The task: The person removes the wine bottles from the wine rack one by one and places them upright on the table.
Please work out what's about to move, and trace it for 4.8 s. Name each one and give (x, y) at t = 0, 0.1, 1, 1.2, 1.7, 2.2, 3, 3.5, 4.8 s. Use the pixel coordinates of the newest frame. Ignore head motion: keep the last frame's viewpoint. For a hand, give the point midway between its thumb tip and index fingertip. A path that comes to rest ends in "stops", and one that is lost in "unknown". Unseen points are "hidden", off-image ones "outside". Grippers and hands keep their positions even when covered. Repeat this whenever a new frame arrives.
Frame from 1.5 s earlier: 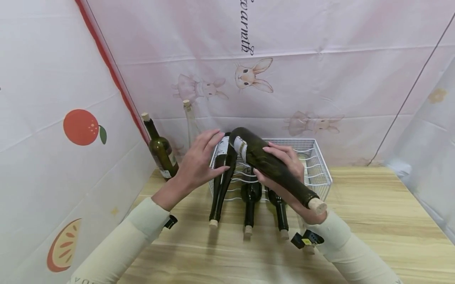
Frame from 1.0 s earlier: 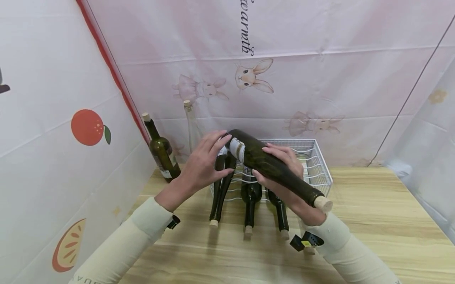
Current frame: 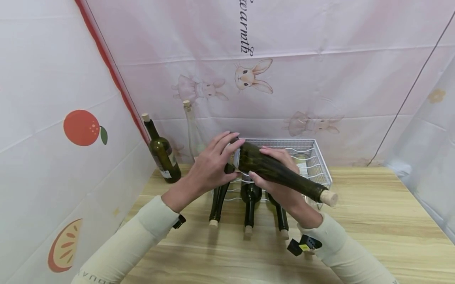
tapered dark green wine bottle: (267, 166) (267, 165) (263, 167) (262, 167) (257, 167) (252, 165) (232, 154) (209, 149) (181, 158)
left hand: (238, 158) (240, 158) (245, 163) (244, 164) (241, 164) (236, 163) (219, 155) (203, 154) (180, 163)
right hand: (253, 160) (253, 160) (251, 163) (250, 163) (246, 164) (242, 163) (241, 161) (237, 169) (221, 181)

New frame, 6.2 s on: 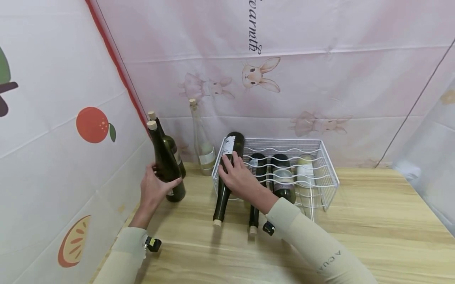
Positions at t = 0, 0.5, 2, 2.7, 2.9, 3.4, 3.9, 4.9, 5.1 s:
tapered dark green wine bottle: (167, 166) (162, 165) (149, 164) stops
left hand: (166, 171) (161, 170) (149, 167) (149, 168) (149, 169) (145, 166) (142, 165) (156, 165) (161, 166)

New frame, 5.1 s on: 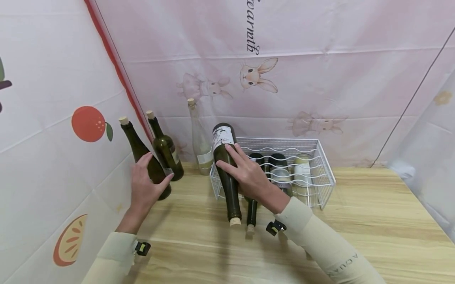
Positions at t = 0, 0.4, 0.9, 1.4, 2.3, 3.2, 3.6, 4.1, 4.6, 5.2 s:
dark green wine bottle with white patterned label: (227, 164) (226, 165) (227, 165) (232, 161) (227, 161) (225, 165) (224, 168) (221, 170) (219, 168) (213, 162)
left hand: (159, 165) (169, 165) (180, 163) (188, 162) (201, 162) (209, 166) (211, 169) (210, 170) (209, 169) (203, 165)
right hand: (219, 169) (219, 169) (218, 168) (224, 160) (223, 159) (222, 161) (221, 162) (222, 164) (228, 164) (257, 161)

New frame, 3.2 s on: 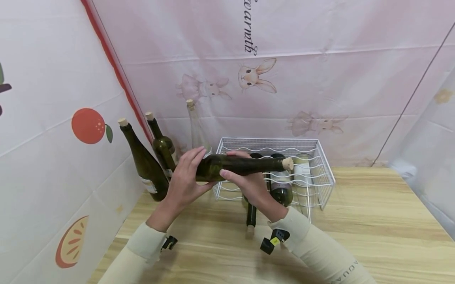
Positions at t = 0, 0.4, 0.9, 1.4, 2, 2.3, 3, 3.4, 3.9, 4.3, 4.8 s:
dark green wine bottle with white patterned label: (224, 166) (223, 169) (220, 171) (218, 169) (212, 163) (206, 158) (196, 152) (191, 153) (187, 155) (184, 156) (181, 156)
left hand: (208, 167) (210, 170) (209, 171) (208, 170) (202, 166) (197, 164) (191, 163) (187, 163) (184, 163) (182, 164) (181, 165)
right hand: (221, 162) (220, 164) (221, 165) (227, 166) (255, 162) (275, 157) (313, 155) (322, 158) (325, 162) (324, 165) (324, 166)

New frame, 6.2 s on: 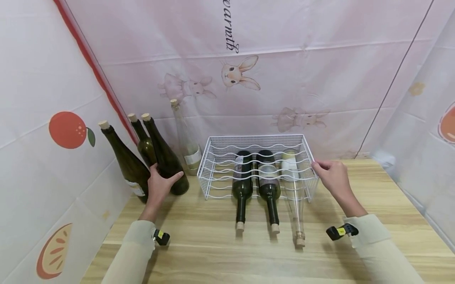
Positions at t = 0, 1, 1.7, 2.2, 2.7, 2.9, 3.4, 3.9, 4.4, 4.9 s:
left hand: (167, 166) (162, 171) (202, 192) (224, 194) (235, 189) (236, 186) (241, 186) stops

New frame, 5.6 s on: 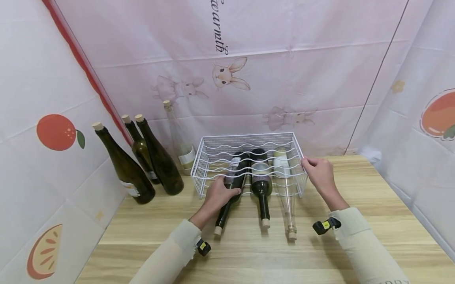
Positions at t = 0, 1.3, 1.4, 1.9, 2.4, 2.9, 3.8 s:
dark wine bottle with gray label: (232, 185) (224, 191) (223, 192) (219, 195) (213, 198) (208, 201) (203, 204)
left hand: (232, 186) (220, 194) (219, 194) (215, 197) (209, 200) (202, 200) (200, 206)
right hand: (300, 158) (299, 158) (299, 157) (301, 159) (299, 163) (292, 167) (273, 177)

